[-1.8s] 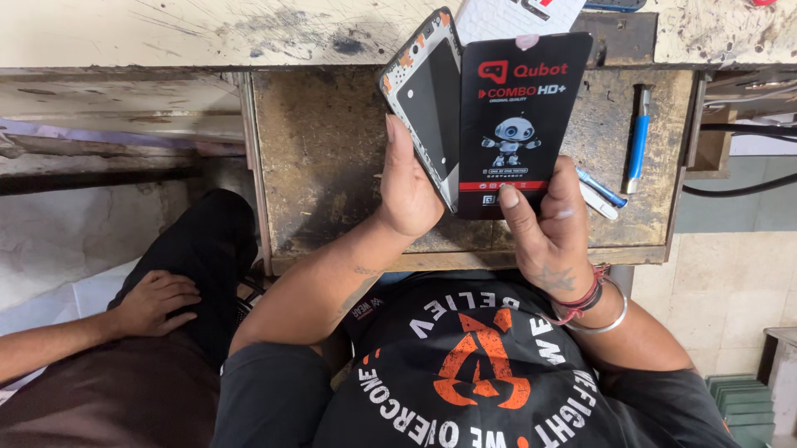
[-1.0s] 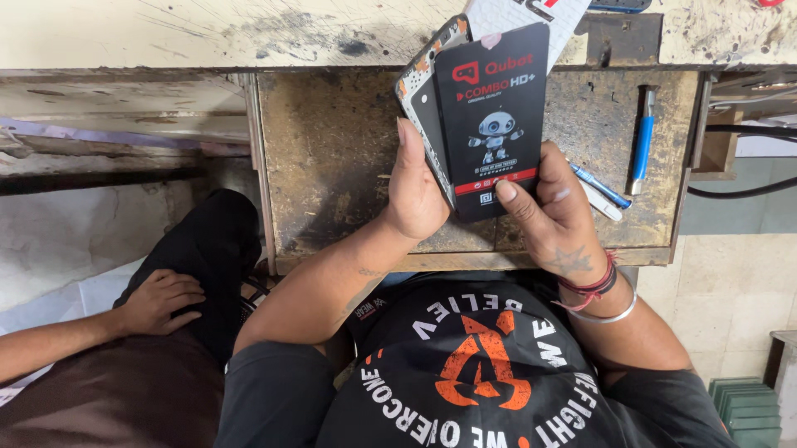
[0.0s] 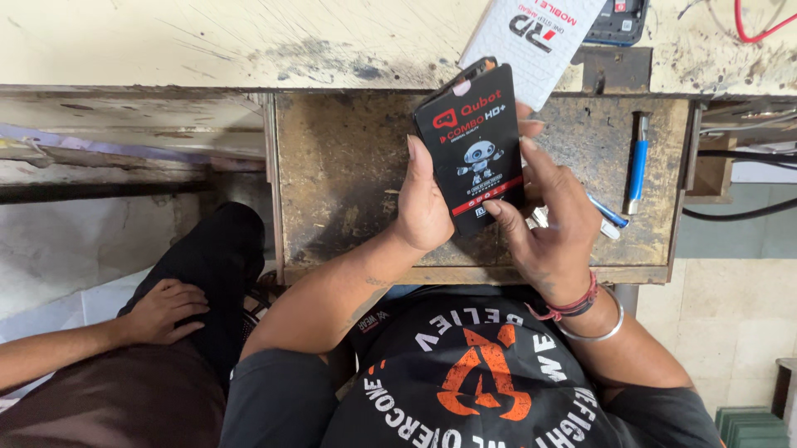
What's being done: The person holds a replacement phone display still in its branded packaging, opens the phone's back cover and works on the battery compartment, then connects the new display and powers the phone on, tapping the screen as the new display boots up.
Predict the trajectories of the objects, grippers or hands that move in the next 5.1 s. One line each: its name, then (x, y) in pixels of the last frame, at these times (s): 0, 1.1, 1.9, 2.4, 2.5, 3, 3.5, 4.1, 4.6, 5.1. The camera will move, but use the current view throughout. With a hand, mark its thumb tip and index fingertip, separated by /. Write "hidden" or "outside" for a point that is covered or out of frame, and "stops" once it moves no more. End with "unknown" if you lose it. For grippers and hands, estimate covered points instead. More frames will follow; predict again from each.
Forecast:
black Qubot replacement display: (473, 149) (467, 154) (463, 152) (471, 152) (472, 148) (493, 146) (480, 142) (484, 141) (479, 155) (474, 161)
opened phone body with battery: (466, 144) hidden hidden hidden hidden (485, 153) (474, 149) (478, 148) (485, 153) (491, 158)
left hand: (400, 137)/(497, 98) (443, 140)/(503, 107) (431, 116)/(494, 82) (455, 126)/(497, 88) (453, 124)/(490, 84) (500, 161)/(503, 79) (489, 150)/(483, 74) (486, 147)/(480, 84) (452, 141)/(493, 80) (453, 140)/(498, 94)
right hand: (482, 202)/(528, 141) (480, 204)/(484, 159) (512, 206)/(487, 197) (523, 204)/(496, 192) (506, 212)/(491, 190) (548, 198)/(515, 179) (525, 224)/(560, 186) (558, 206)/(539, 177) (545, 207)/(523, 196) (518, 208)/(503, 202)

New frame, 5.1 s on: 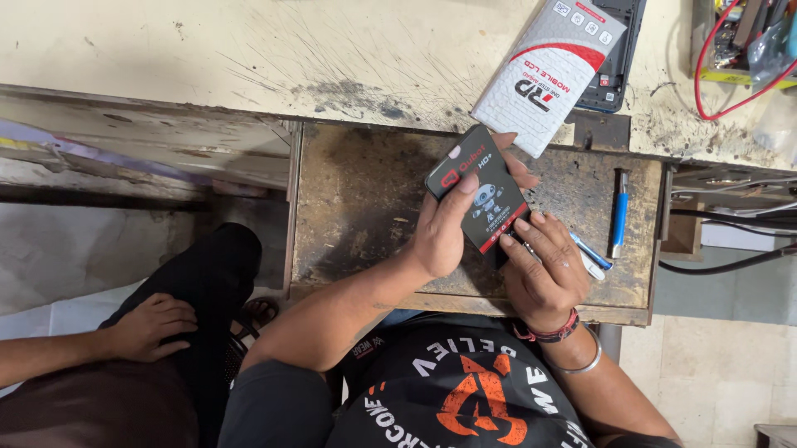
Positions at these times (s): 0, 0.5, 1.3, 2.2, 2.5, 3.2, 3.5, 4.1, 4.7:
black Qubot replacement display: (482, 197) (506, 199) hidden hidden hidden hidden hidden hidden hidden
opened phone body with battery: (496, 195) (501, 200) (466, 172) stops
left hand: (469, 175)/(507, 139) (498, 196)/(494, 136) (476, 177)/(497, 129) (478, 175)/(499, 137) (478, 174)/(498, 134) (474, 165)/(494, 130) stops
right hand: (518, 244)/(505, 236) (542, 251)/(537, 222) (525, 242)/(552, 214) (521, 232)/(532, 225) (524, 230)/(531, 219) (527, 228)/(526, 214) (530, 227)/(528, 212) (524, 225)/(529, 211) (517, 221)/(532, 209)

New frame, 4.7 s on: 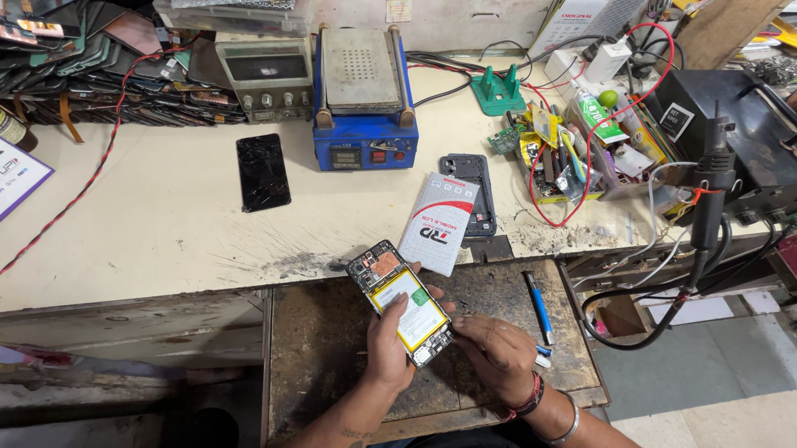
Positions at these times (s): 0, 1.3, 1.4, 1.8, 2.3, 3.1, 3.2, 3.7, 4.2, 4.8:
opened phone body with battery: (402, 304) (402, 307) (402, 306) (402, 305) (401, 304) (401, 306) (403, 305) (402, 307) (406, 306) (430, 311)
left hand: (403, 297)/(416, 266) (408, 307)/(420, 278) (408, 306)/(420, 276) (409, 304)/(423, 276) (409, 304)/(423, 277) (410, 307)/(423, 278) (410, 308)/(424, 279) (413, 311)/(424, 279) (414, 308)/(428, 280) (443, 325)/(455, 310)
right hand: (455, 336)/(459, 322) (460, 339)/(453, 330) (458, 337)/(454, 330) (461, 340)/(460, 337) (460, 343)/(458, 338) (462, 337)/(457, 334) (464, 339)/(457, 335) (464, 337)/(453, 331) (458, 337)/(456, 338) (439, 323)/(444, 283)

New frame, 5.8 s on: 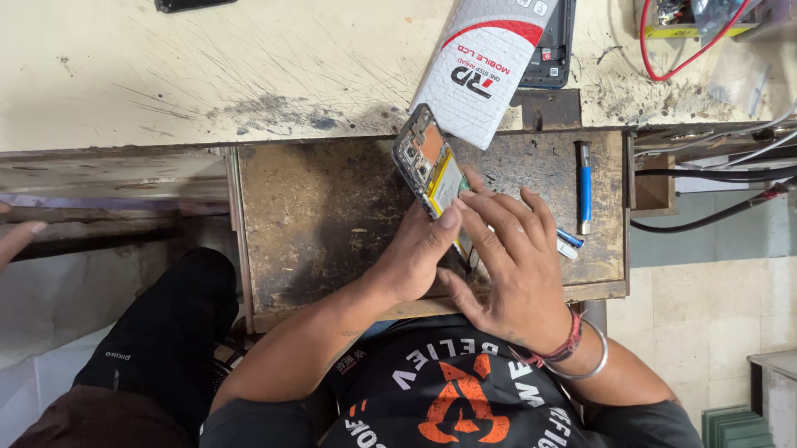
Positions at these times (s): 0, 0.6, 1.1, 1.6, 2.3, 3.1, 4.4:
left hand: (445, 212)/(476, 183) (434, 182)/(445, 162) (417, 175)/(429, 171) (429, 177)/(443, 176) (427, 167)/(438, 164) (434, 163)/(443, 160) (441, 176)/(450, 173)
right hand: (443, 273)/(459, 207) (461, 232)/(457, 213) (469, 209)/(451, 200) (460, 207)/(450, 203) (460, 197)/(446, 198) (461, 190)/(451, 194) (465, 204)/(455, 207)

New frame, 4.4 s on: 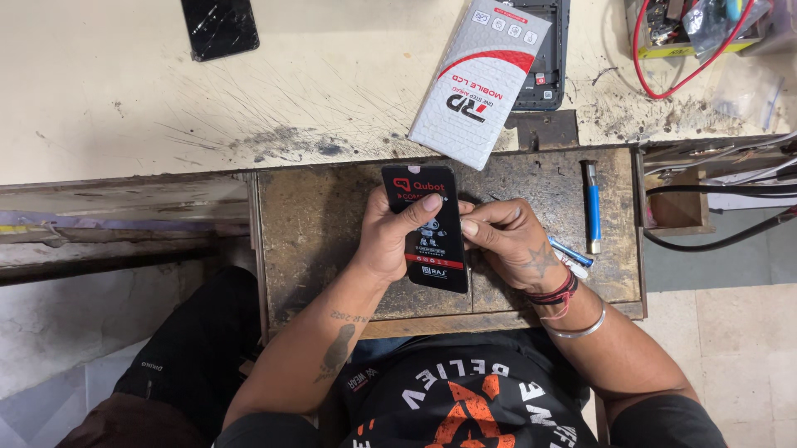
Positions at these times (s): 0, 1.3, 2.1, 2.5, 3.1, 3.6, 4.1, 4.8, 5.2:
black Qubot replacement display: (427, 228) (425, 230) (425, 229) (421, 218) (456, 188) (459, 190) (435, 212) (428, 224) (444, 209)
left hand: (437, 199)/(448, 196) (434, 202)/(445, 198) (434, 200)/(443, 197) (426, 191)/(436, 184) (441, 196)/(449, 190) (440, 200)/(447, 191) (421, 188)/(413, 164) (395, 177)/(404, 184) (406, 192)/(415, 155)
right hand: (467, 226)/(458, 228) (467, 228)/(457, 231) (465, 227)/(455, 228) (461, 236)/(450, 226) (469, 219)/(460, 204) (470, 222)/(461, 206) (458, 239)/(457, 233) (453, 245)/(451, 233) (463, 234)/(452, 223)

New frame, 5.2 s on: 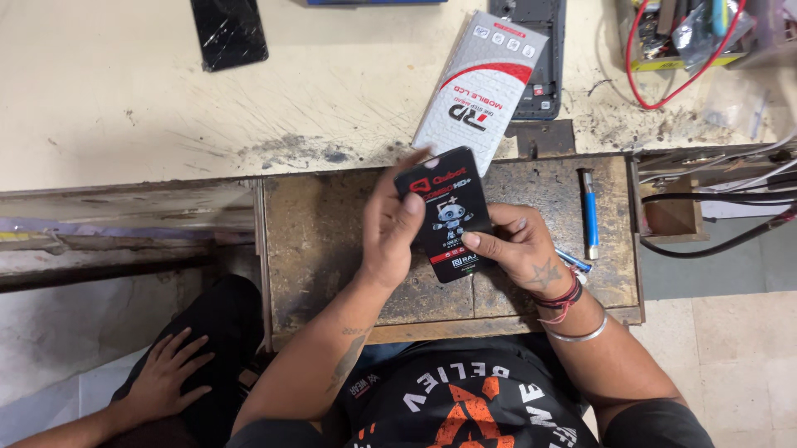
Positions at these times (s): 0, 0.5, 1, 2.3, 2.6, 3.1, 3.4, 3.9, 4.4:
black Qubot replacement display: (448, 214) (442, 214) (441, 212) (439, 214) (439, 211) (433, 207) (404, 196) (396, 195) (383, 196)
left hand: (413, 196)/(421, 161) (435, 203)/(473, 185) (419, 194)/(459, 171) (383, 188)/(471, 180) (380, 185)/(468, 186) (376, 182)/(464, 187) (345, 177)/(442, 163) (337, 183)/(431, 164) (361, 213)/(392, 157)
right hand: (467, 239)/(455, 228) (463, 243)/(454, 234) (461, 243)/(445, 233) (473, 241)/(450, 234) (472, 239)/(462, 253) (465, 247)/(456, 251) (457, 282)/(439, 250) (446, 283)/(442, 264) (419, 285)/(446, 192)

